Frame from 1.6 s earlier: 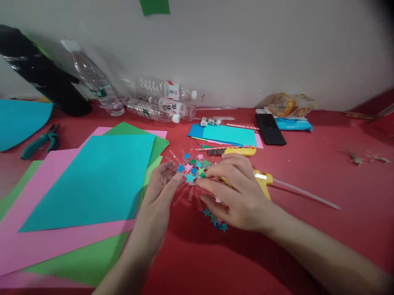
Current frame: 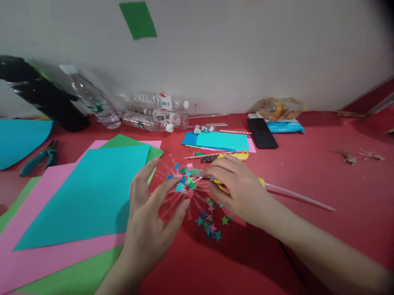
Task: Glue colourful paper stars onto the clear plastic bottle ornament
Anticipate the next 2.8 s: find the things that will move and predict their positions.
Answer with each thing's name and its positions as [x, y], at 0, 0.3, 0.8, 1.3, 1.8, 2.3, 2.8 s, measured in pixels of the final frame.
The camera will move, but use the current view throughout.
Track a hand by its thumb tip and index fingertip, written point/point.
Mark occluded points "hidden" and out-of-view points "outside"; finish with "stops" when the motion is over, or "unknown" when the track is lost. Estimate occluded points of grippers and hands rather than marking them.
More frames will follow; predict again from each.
clear plastic bottle ornament with stars: [185, 182] [184, 182] [184, 182] [184, 184] [192, 163] [177, 189] [174, 189]
left hand: [186, 198]/[183, 180] [169, 190]/[165, 170] [171, 187]/[157, 166] [152, 179]/[147, 171] [171, 183]/[169, 175] [191, 204]/[184, 196] [183, 203]/[176, 190]
right hand: [208, 181]/[201, 178] [203, 182]/[200, 182] [203, 187]/[201, 192] [201, 191]/[199, 196] [217, 173]/[213, 173] [208, 201]/[205, 203] [202, 203]/[196, 206]

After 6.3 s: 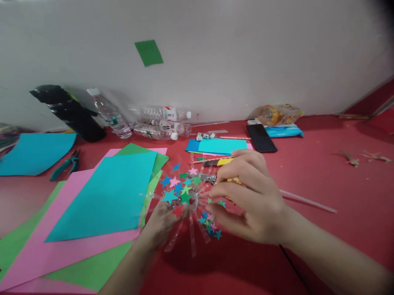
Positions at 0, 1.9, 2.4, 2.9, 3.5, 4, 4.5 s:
clear plastic bottle ornament with stars: [183, 193] [182, 199] [182, 185] [188, 185] stops
left hand: [194, 206]/[192, 195] [177, 211]/[173, 202] [179, 196]/[176, 186] unknown
right hand: [211, 200]/[214, 199] [205, 202]/[205, 200] [204, 188]/[200, 173] [208, 189]/[204, 189] [228, 200]/[229, 204] [235, 212]/[236, 214] [224, 217]/[229, 221]

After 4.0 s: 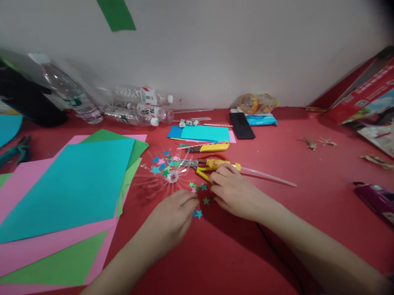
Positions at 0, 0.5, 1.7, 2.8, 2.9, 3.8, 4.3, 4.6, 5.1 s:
light green paper star: [206, 201] [206, 201] [203, 208] [142, 177] [148, 178] [170, 189] stops
yellow hot glue gun: [228, 166] [228, 166] [228, 166] [234, 157] [236, 156] [229, 195] stops
left hand: [191, 209]/[199, 206] [193, 207]/[200, 208] [204, 208]/[201, 215] [140, 181]/[140, 182] [146, 182]/[148, 186] [164, 193]/[169, 204] stops
right hand: [214, 194]/[215, 196] [204, 199]/[209, 203] [204, 203]/[209, 208] [234, 164]/[233, 168] [236, 166]/[230, 164] [218, 205]/[217, 211] [214, 206]/[221, 220] [215, 206]/[217, 218] [214, 206]/[214, 216]

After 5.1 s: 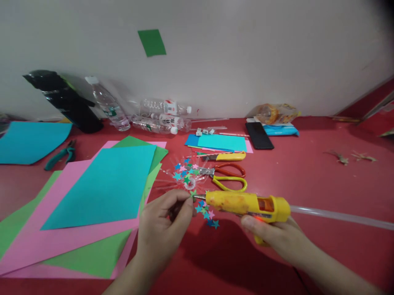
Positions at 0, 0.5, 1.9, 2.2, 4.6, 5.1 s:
light green paper star: [193, 195] [193, 195] [203, 203] [204, 206] [201, 186] [201, 185]
yellow hot glue gun: [252, 207] [252, 208] [240, 183] [243, 178] stops
left hand: [187, 200]/[193, 212] [187, 199]/[192, 211] [199, 201]/[199, 214] [201, 204]/[200, 217] unknown
right hand: [236, 216]/[234, 226] [235, 216]/[232, 224] [240, 185]/[256, 199] [224, 207]/[218, 212] [207, 183]/[208, 186] [205, 186]/[204, 182]

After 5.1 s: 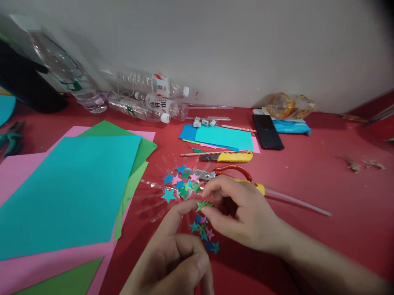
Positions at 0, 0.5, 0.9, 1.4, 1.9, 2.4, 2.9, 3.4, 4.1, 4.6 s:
light green paper star: [202, 206] [195, 207] [194, 208] [196, 209] [198, 215] [197, 211] [198, 211] [195, 211] [196, 210] [192, 205]
right hand: [207, 207]/[205, 202] [198, 207]/[199, 206] [195, 208]/[197, 208] [196, 212]/[195, 206] [200, 217]/[198, 218] [199, 213]/[202, 213] [201, 213]/[202, 217] [200, 215]/[201, 218] [201, 216]/[201, 218] [202, 215]/[195, 203]

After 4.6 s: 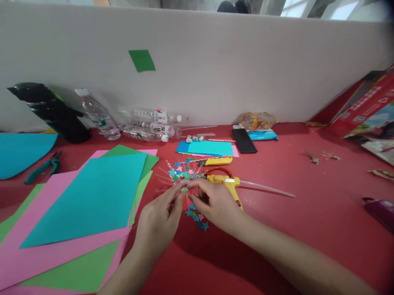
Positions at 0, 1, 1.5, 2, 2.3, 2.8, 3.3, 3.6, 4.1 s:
light green paper star: [185, 191] [185, 178] [185, 179] [188, 180] [189, 182] [186, 187] [187, 188] [187, 186] [187, 192]
left hand: [181, 195]/[183, 183] [158, 181]/[154, 174] [181, 193]/[171, 178] [183, 190]/[172, 174] [185, 190]/[174, 175] [183, 194]/[166, 178] [182, 189]/[168, 177] [182, 191]/[167, 176] [182, 193]/[166, 179]
right hand: [191, 196]/[186, 189] [195, 193]/[191, 196] [193, 189]/[187, 191] [191, 188]/[190, 191] [190, 189]/[192, 195] [188, 194]/[188, 200] [187, 194]/[188, 200] [189, 196]/[191, 198] [189, 197]/[191, 202]

